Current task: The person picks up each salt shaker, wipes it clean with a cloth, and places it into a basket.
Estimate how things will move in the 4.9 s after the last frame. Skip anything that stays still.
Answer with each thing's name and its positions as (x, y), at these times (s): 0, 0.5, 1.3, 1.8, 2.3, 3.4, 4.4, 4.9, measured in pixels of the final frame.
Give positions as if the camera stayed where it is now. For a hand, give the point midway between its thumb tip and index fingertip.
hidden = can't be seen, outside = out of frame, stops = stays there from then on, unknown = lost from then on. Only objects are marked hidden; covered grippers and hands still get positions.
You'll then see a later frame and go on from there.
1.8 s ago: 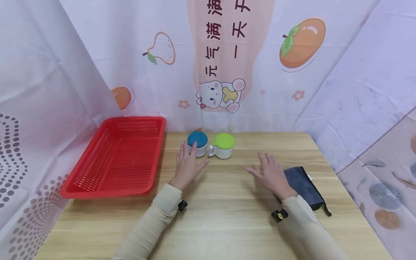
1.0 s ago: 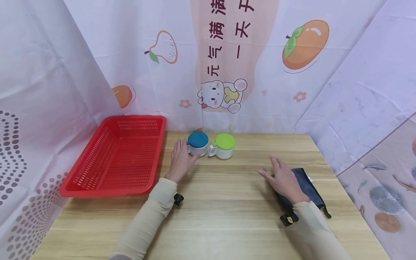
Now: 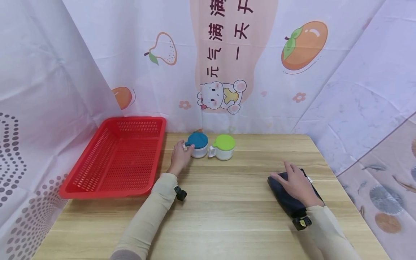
right hand: (279, 169) (286, 171) (288, 181) (289, 183) (286, 191) (288, 183) stops

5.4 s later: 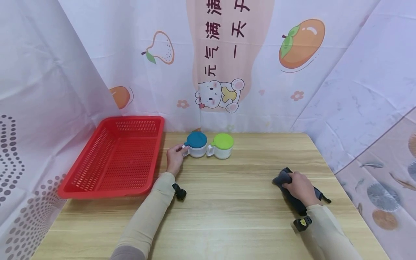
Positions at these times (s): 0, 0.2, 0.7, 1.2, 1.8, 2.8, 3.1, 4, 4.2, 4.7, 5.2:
white salt shaker with blue lid: (197, 144) (197, 145) (195, 144) (195, 142) (195, 141) (201, 143) (202, 145) (209, 148) (210, 148) (213, 150) (216, 154)
dark gray cloth: (295, 191) (295, 191) (295, 191) (294, 191) (294, 191) (285, 187) (282, 185) (274, 179) (272, 178) (267, 175) (263, 175)
left hand: (185, 145) (184, 146) (183, 145) (182, 143) (182, 142) (187, 145) (189, 146) (195, 149) (196, 150) (199, 153) (202, 155)
right hand: (287, 182) (287, 183) (287, 183) (286, 183) (287, 183) (278, 179) (277, 176) (269, 166) (266, 166) (262, 166) (258, 164)

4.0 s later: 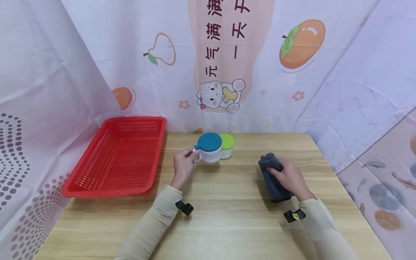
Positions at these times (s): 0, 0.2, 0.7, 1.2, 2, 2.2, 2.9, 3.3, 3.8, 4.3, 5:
white salt shaker with blue lid: (210, 147) (211, 148) (214, 150) (217, 154) (221, 155) (221, 155) stops
dark gray cloth: (275, 178) (273, 178) (267, 175) (264, 175) (260, 175) (258, 175) (251, 178) (247, 179) (242, 178) (237, 181) (237, 185)
left hand: (196, 149) (197, 150) (200, 152) (203, 155) (207, 156) (208, 156) (212, 157) stops
right hand: (270, 166) (267, 165) (263, 166) (259, 164) (254, 164) (253, 164) (250, 171) (244, 171) (240, 170) (236, 172) (235, 175)

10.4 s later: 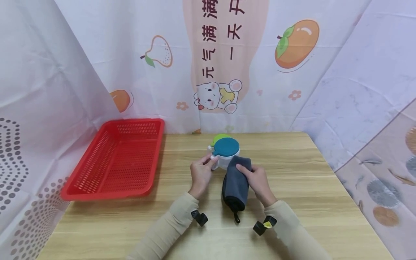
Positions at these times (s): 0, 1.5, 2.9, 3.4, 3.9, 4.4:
white salt shaker with blue lid: (226, 152) (226, 161) (224, 169) (224, 169) (223, 169) (222, 173)
dark gray cloth: (237, 183) (247, 185) (246, 190) (246, 191) (246, 187) (247, 180)
left hand: (214, 156) (213, 162) (212, 171) (212, 174) (211, 176) (209, 178)

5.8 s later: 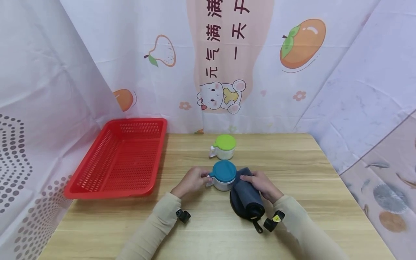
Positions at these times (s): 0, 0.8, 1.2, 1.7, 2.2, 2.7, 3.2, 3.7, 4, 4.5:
dark gray cloth: (246, 195) (251, 188) (252, 185) (256, 188) (250, 195) (250, 194) (252, 190) (252, 185) (251, 181) (248, 178)
right hand: (241, 181) (239, 173) (240, 172) (247, 174) (244, 180) (242, 180) (240, 175) (240, 174) (239, 172) (235, 170)

